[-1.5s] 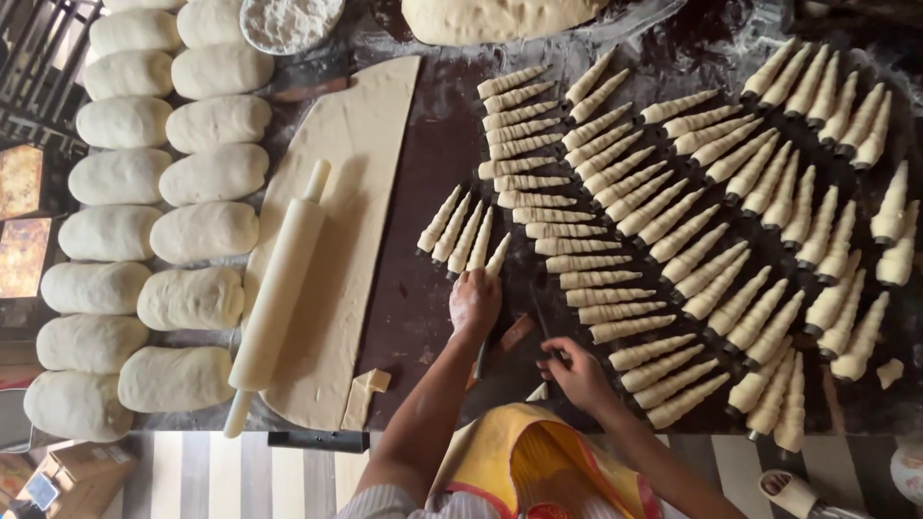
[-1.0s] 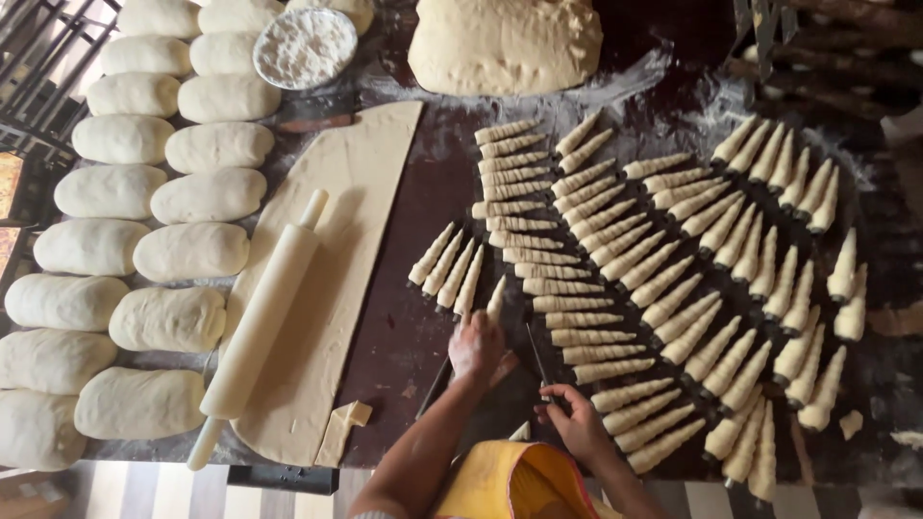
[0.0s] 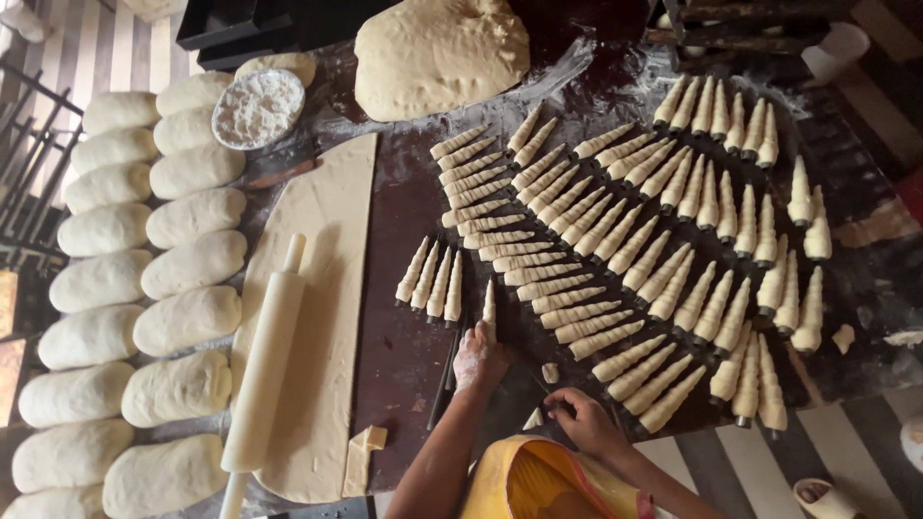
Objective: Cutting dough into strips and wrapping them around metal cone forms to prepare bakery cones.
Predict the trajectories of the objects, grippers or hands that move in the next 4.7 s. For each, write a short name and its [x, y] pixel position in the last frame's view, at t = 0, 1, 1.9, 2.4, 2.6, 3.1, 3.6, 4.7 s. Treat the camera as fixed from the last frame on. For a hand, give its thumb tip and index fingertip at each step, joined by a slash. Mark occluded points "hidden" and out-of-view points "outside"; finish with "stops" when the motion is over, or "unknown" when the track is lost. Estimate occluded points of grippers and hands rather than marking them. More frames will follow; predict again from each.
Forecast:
left hand: [509, 349]/[486, 325] [510, 347]/[490, 322] [491, 388]/[479, 361] [492, 388]/[483, 364] [491, 388]/[482, 364] [488, 382]/[484, 364] [487, 382]/[485, 365] [477, 418]/[474, 399]

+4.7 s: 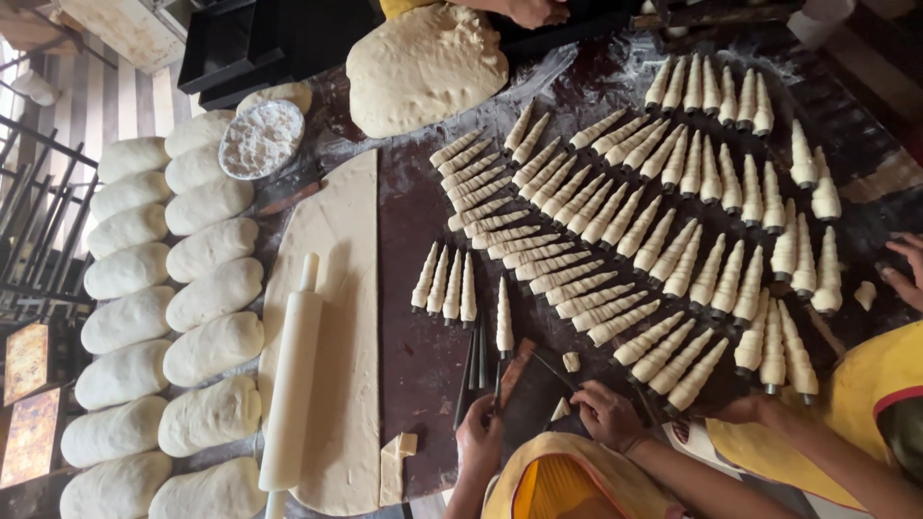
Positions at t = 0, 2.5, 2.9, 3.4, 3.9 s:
metal cone form: [496, 389] [480, 400] [489, 373] [392, 409] [357, 414]
metal cone form: [558, 375] [570, 382] [574, 355] [597, 369] [594, 376]
dough strip: [395, 463] [395, 463] [395, 463] [395, 463] [375, 437]
left hand: [493, 413]/[489, 395] [484, 438]/[476, 426] [492, 410]/[481, 392] [401, 446]/[403, 431] [363, 443]/[362, 429]
right hand: [581, 402]/[575, 396] [590, 421]/[588, 411] [586, 397]/[582, 381] [602, 418]/[604, 398] [419, 421]/[416, 408]

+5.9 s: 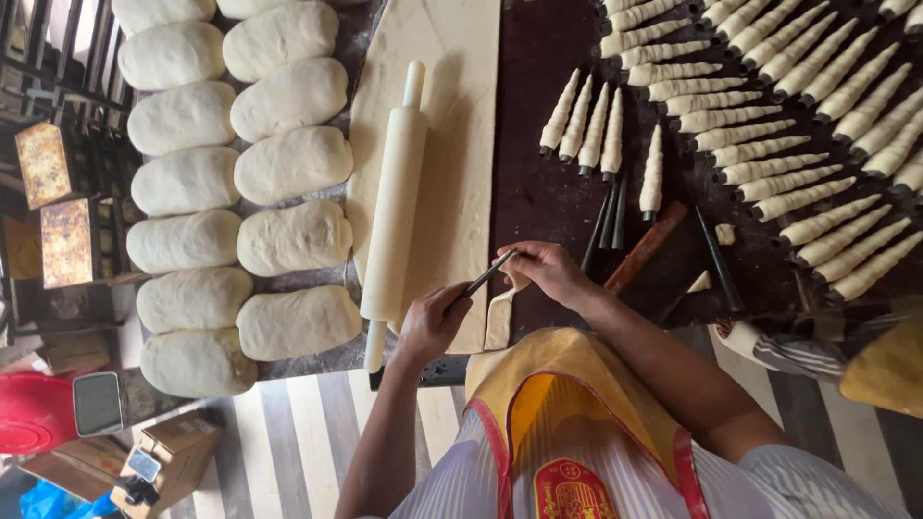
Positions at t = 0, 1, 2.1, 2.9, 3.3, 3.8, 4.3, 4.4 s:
metal cone form: [483, 278] [498, 296] [503, 293] stops
dough strip: [503, 300] [512, 299] [505, 274] [495, 273] [491, 277] [482, 279] stops
left hand: [469, 302]/[470, 286] [484, 323]/[511, 324] [497, 328]/[497, 302] [515, 324]/[507, 301] [517, 326]/[511, 313] stops
right hand: [511, 261]/[498, 253] [510, 263]/[501, 238] [501, 286]/[499, 242] [495, 304]/[508, 228] stops

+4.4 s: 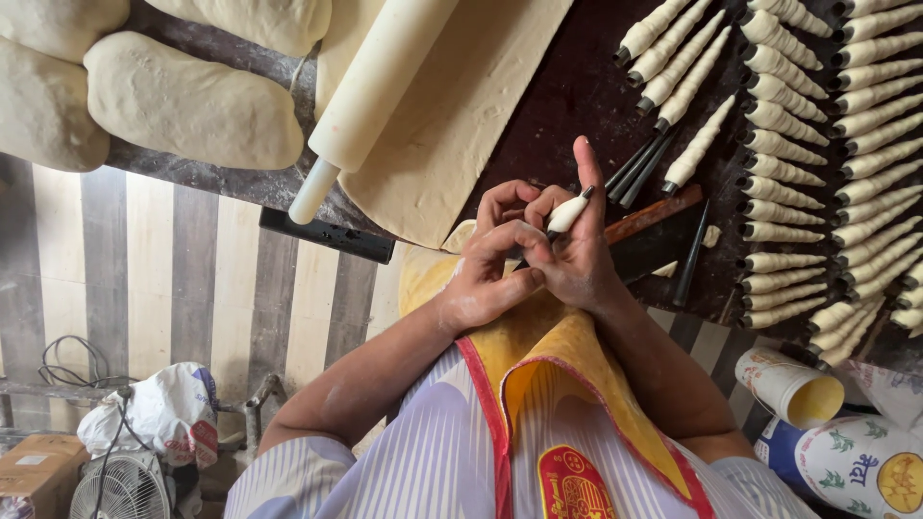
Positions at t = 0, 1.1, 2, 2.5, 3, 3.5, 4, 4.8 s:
metal cone form: [555, 228] [538, 211] [520, 231] [521, 214] [546, 215] [568, 207] [583, 206] [590, 183]
dough strip: [567, 215] [568, 193] [557, 214] [550, 205] [566, 211] [579, 205] [588, 204] [590, 183]
left hand: [539, 276]/[544, 256] [503, 244]/[501, 232] [468, 235]/[494, 227] [455, 220]/[479, 216] [470, 208]/[495, 219] [494, 215]/[509, 221] [500, 211]/[507, 210] [520, 217]/[519, 207]
right hand: [522, 237]/[586, 145] [558, 204]/[552, 164] [552, 224]/[539, 202] [536, 220]/[528, 197] [542, 223]/[533, 197] [547, 219]/[542, 191] [544, 223]/[544, 192] [537, 220]/[535, 187]

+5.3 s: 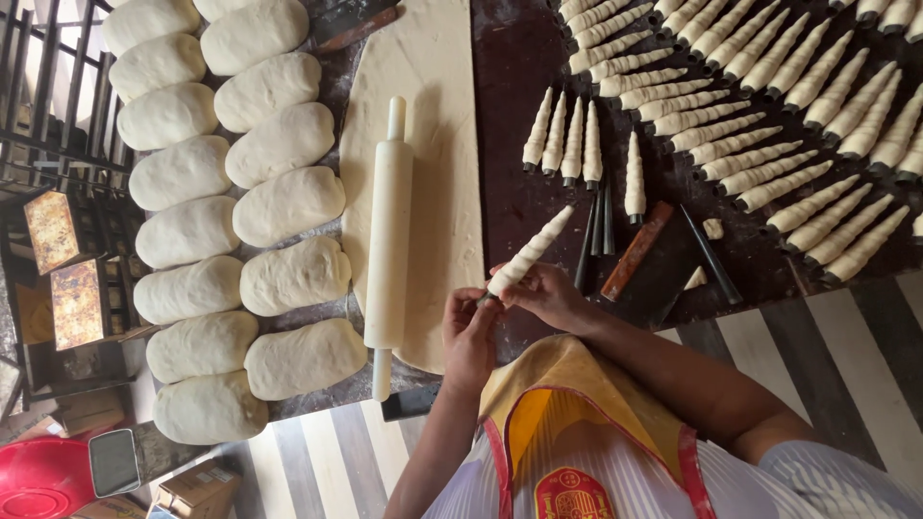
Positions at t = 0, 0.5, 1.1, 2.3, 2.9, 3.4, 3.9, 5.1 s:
metal cone form: [525, 258] [516, 246] [515, 245] [560, 243] [682, 216] [698, 190] [662, 168] [627, 140]
metal cone form: [711, 257] [711, 257] [711, 257] [711, 257] [711, 257] [711, 257] hidden [675, 203]
dough strip: [525, 258] [516, 246] [515, 245] [560, 243] [682, 216] [698, 190] [662, 168] [627, 140]
dough scraper with wooden handle: [653, 262] [653, 262] [653, 262] [653, 262] [653, 262] [653, 262] [653, 262] [626, 226]
left hand: [485, 302]/[478, 295] [483, 301]/[484, 301] [506, 304]/[489, 304] [549, 276]/[534, 267] [639, 255]/[624, 241] [685, 228]/[658, 213] [629, 200]/[604, 192] [613, 262]/[603, 234]
right hand: [504, 292]/[496, 274] [505, 292]/[500, 286] [508, 295]/[500, 284] [549, 303]/[543, 292] [712, 258]/[705, 247] [654, 246]/[638, 244] [668, 225]/[668, 197] [679, 219]/[677, 212]

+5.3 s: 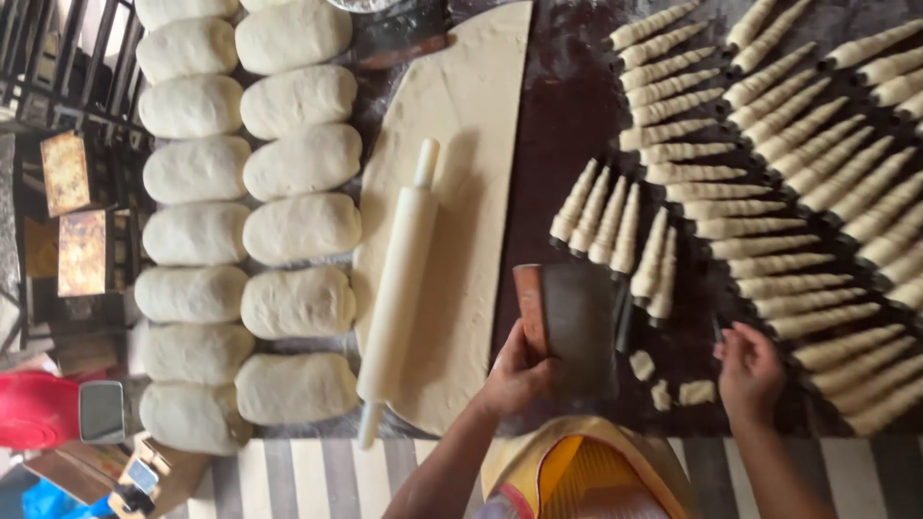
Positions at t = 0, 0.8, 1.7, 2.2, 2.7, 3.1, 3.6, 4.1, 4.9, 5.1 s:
metal cone form: [718, 333] hidden [726, 367] stops
dough scraper with wooden handle: [562, 320] [499, 26] [470, 233] [450, 389] [432, 474] [402, 385] [441, 157] [489, 42] [442, 299] [425, 364]
left hand: [552, 358]/[547, 318] [497, 66]/[489, 7] [465, 277]/[463, 227] [448, 427]/[440, 371] [430, 500]/[424, 446] [404, 424]/[358, 378] [445, 196]/[420, 143] [490, 103]/[479, 43] [440, 342]/[438, 288] [426, 412]/[419, 355]
right hand: [717, 332]/[716, 323] [507, 92]/[515, 52] [478, 249]/[482, 211] [474, 377]/[469, 353] [474, 392]/[480, 346] [479, 397]/[485, 353] [489, 217]/[497, 181] [485, 103]/[493, 61] [465, 264]/[471, 231] [465, 289]/[473, 257]

